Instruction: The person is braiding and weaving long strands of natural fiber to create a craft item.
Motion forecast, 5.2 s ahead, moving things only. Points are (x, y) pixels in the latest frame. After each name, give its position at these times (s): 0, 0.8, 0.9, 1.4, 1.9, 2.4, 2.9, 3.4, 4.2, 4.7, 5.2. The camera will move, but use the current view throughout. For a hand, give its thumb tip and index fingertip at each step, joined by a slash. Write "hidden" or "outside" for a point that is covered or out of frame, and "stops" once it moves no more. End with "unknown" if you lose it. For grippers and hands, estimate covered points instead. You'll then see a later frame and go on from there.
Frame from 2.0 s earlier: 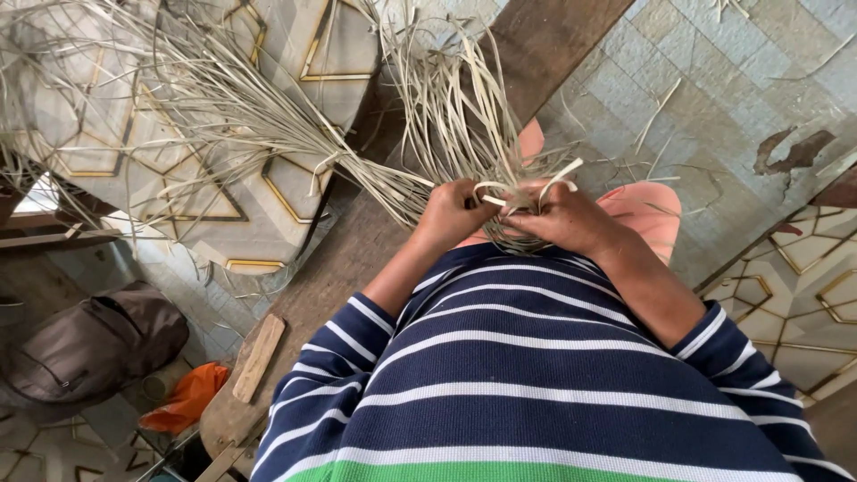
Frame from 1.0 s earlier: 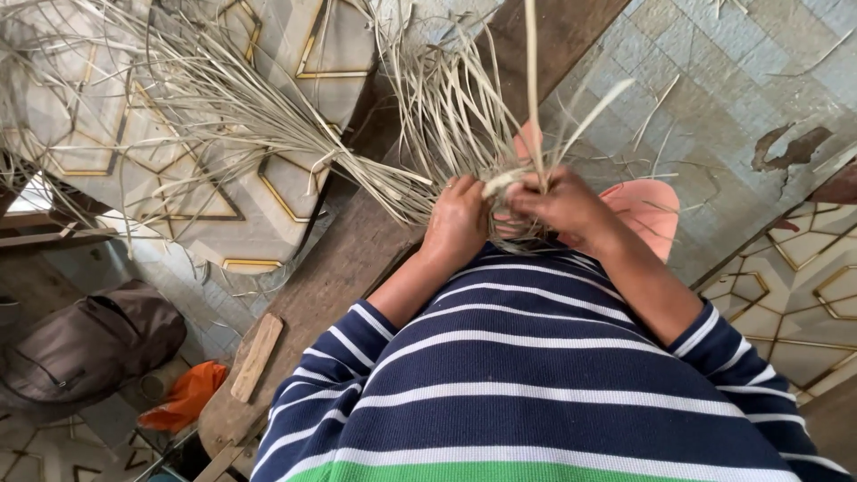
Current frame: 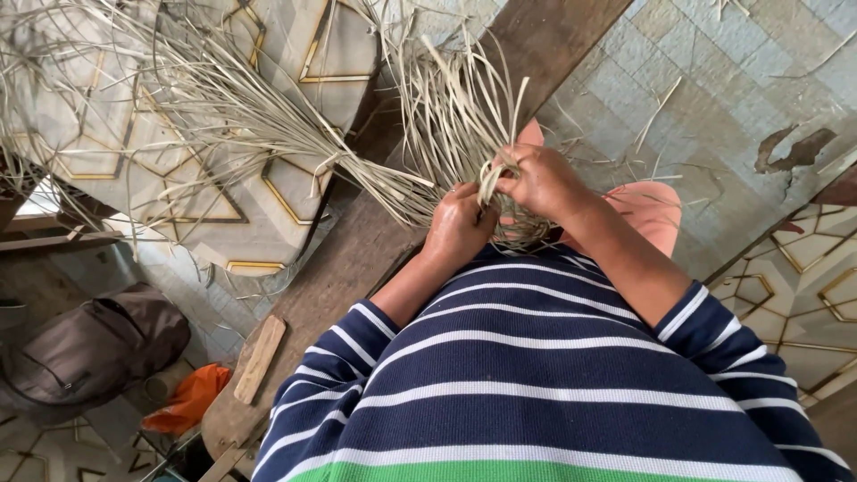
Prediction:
left hand: (494, 213)/(483, 217) (498, 205)/(492, 207) (498, 205)/(491, 209) (502, 215)/(488, 208) (498, 208)/(484, 208) (491, 207)/(487, 210) (495, 203)/(483, 214) (496, 204)/(488, 208) (501, 215)/(487, 212) (503, 215)/(489, 211) (500, 213)/(496, 203)
right hand: (491, 188)/(497, 173) (502, 194)/(509, 166) (502, 198)/(507, 178) (490, 190)/(495, 181) (494, 213)/(509, 204) (512, 225)/(510, 189) (499, 209)/(514, 202) (507, 196)/(510, 191) (507, 192)/(520, 199) (504, 206)/(509, 197) (509, 226)/(523, 220)

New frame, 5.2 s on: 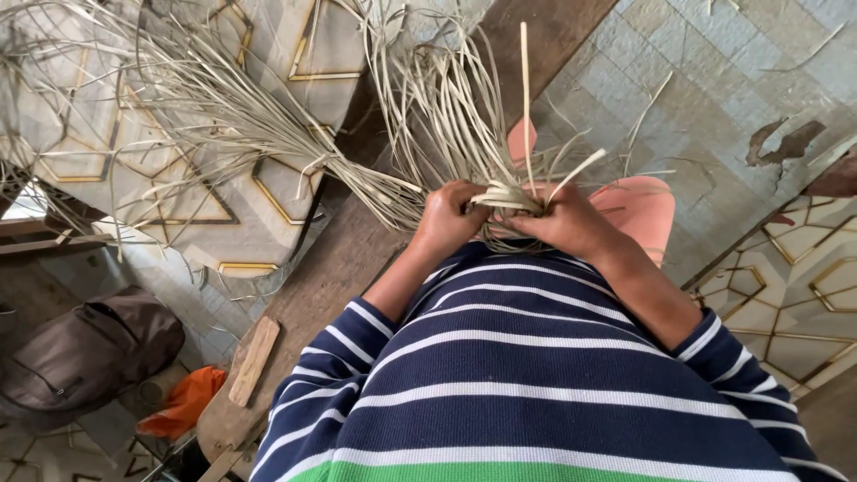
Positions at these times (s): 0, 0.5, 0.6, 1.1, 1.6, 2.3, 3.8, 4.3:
right hand: (501, 223)/(515, 217) (509, 211)/(517, 199) (500, 207)/(511, 193) (492, 204)/(524, 199) (497, 194)/(502, 216) (504, 187)/(512, 194) (501, 204)/(510, 192) (499, 226)/(504, 188)

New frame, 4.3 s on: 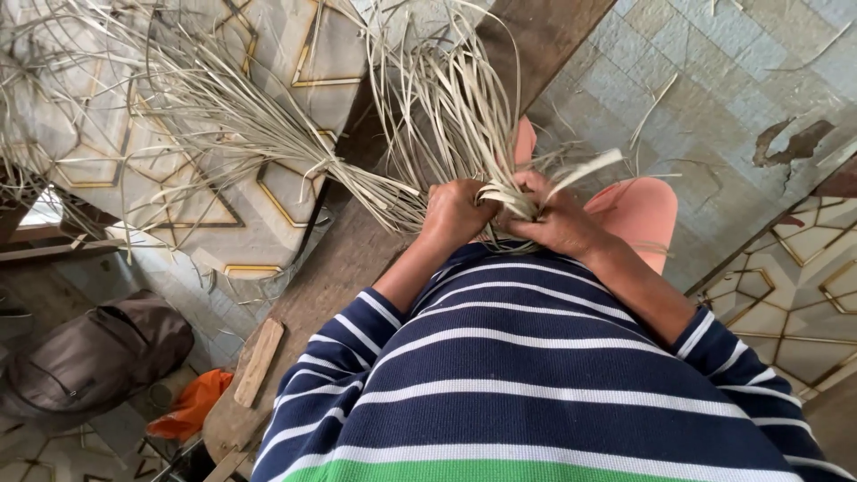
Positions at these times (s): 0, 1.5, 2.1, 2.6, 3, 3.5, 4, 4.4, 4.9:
left hand: (499, 206)/(490, 208) (501, 209)/(493, 196) (499, 209)/(490, 200) (498, 204)/(489, 201) (502, 204)/(490, 203) (500, 214)/(492, 203) (503, 204)/(490, 197) (505, 206)/(490, 194) (497, 196)/(490, 187)
right hand: (496, 225)/(500, 188) (507, 189)/(518, 187) (511, 201)/(528, 180) (509, 192)/(521, 179) (504, 206)/(506, 184) (501, 195)/(503, 178) (500, 190)/(504, 173) (512, 197)/(506, 177) (508, 188)/(506, 183)

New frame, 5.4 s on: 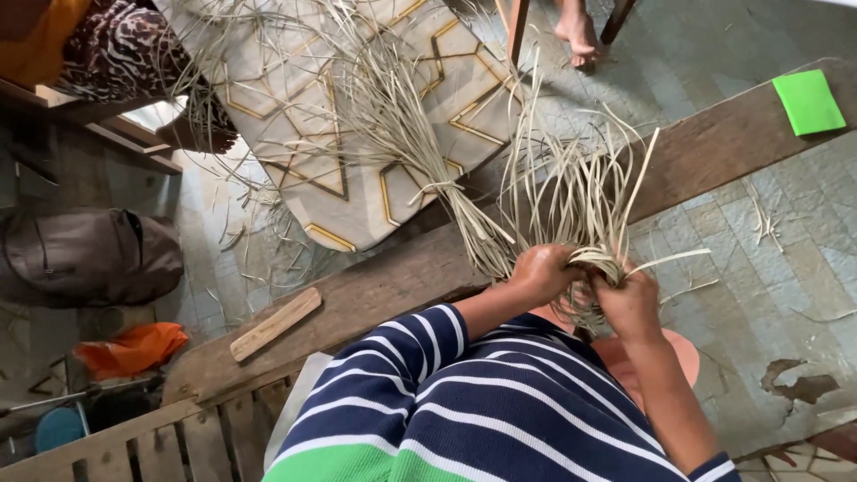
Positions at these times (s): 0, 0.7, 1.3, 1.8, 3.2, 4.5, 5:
partly woven fiber piece with long loose strands: (589, 238) (587, 252) (590, 226) (606, 237) (568, 238) (601, 230) (630, 221)
left hand: (585, 274)/(575, 271) (578, 277)/(582, 260) (578, 247)/(578, 239) (592, 255)/(593, 256) (479, 59)/(470, 58) (622, 312)/(583, 314) (714, 473)/(796, 415)
right hand: (592, 271)/(602, 262) (659, 281)/(667, 271) (701, 278)/(801, 242) (807, 435)/(853, 409) (666, 322)/(673, 319) (634, 294)/(628, 274) (751, 418)/(765, 358)

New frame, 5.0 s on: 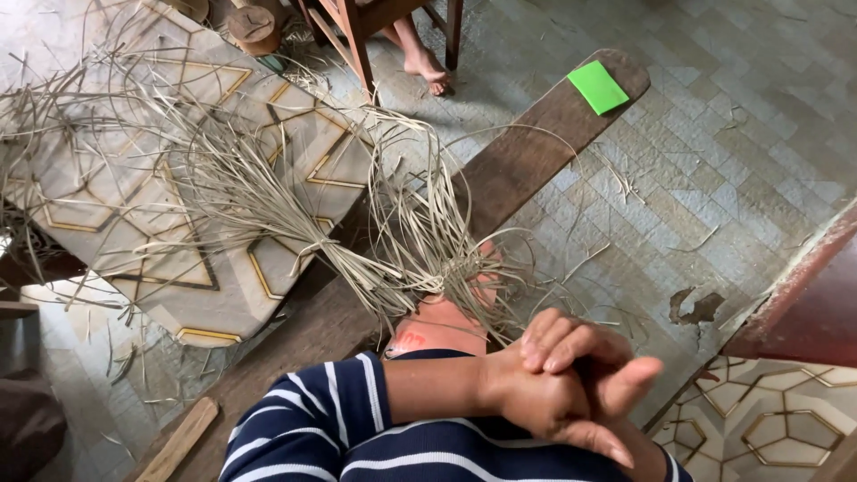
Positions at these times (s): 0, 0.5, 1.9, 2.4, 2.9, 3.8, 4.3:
left hand: (595, 458)/(645, 371) (574, 357)/(574, 392) (515, 296)/(522, 306) (593, 412)/(624, 319) (635, 455)/(671, 453) (525, 379)/(551, 312) (580, 338)/(570, 297)
right hand: (575, 408)/(575, 343) (522, 414)/(490, 427) (541, 350)/(539, 363) (620, 385)/(644, 329) outside/(665, 420) (495, 358)/(499, 295) (496, 348)/(523, 317)

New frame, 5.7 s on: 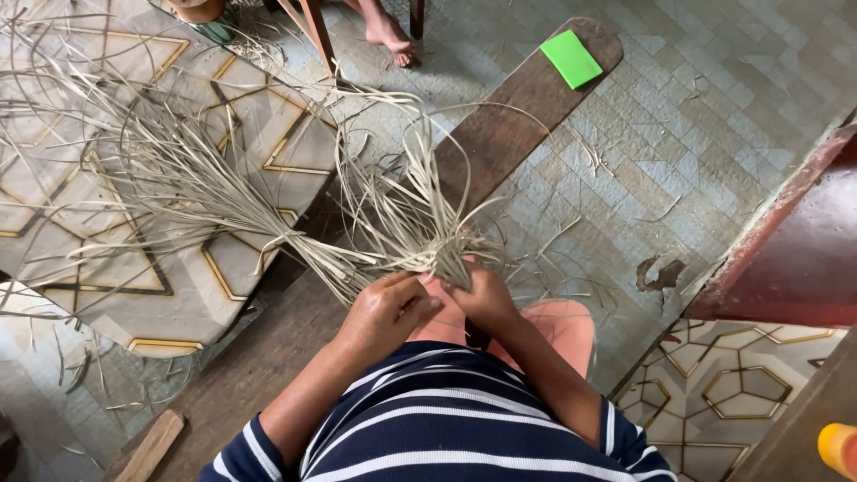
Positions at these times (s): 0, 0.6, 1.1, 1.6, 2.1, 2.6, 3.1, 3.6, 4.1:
partly woven fiber piece with long loose strands: (431, 234) (443, 228) (422, 224) (440, 216) (432, 236) (419, 234) (422, 236) (382, 233) (394, 222)
left hand: (438, 302)/(422, 306) (440, 324)/(428, 343) (445, 257)/(420, 236) (336, 108)/(309, 96) (408, 100)/(416, 101) (380, 268)/(377, 241) (422, 234)/(417, 239) (205, 122)/(261, 138) (412, 241)/(394, 245)
right hand: (439, 290)/(447, 278) (467, 274)/(470, 255) (448, 283)/(441, 274) (463, 263)/(470, 245) (442, 287)/(437, 288) (454, 281)/(443, 269) (453, 288)/(445, 281) (435, 281)/(427, 271) (435, 279)/(429, 271)

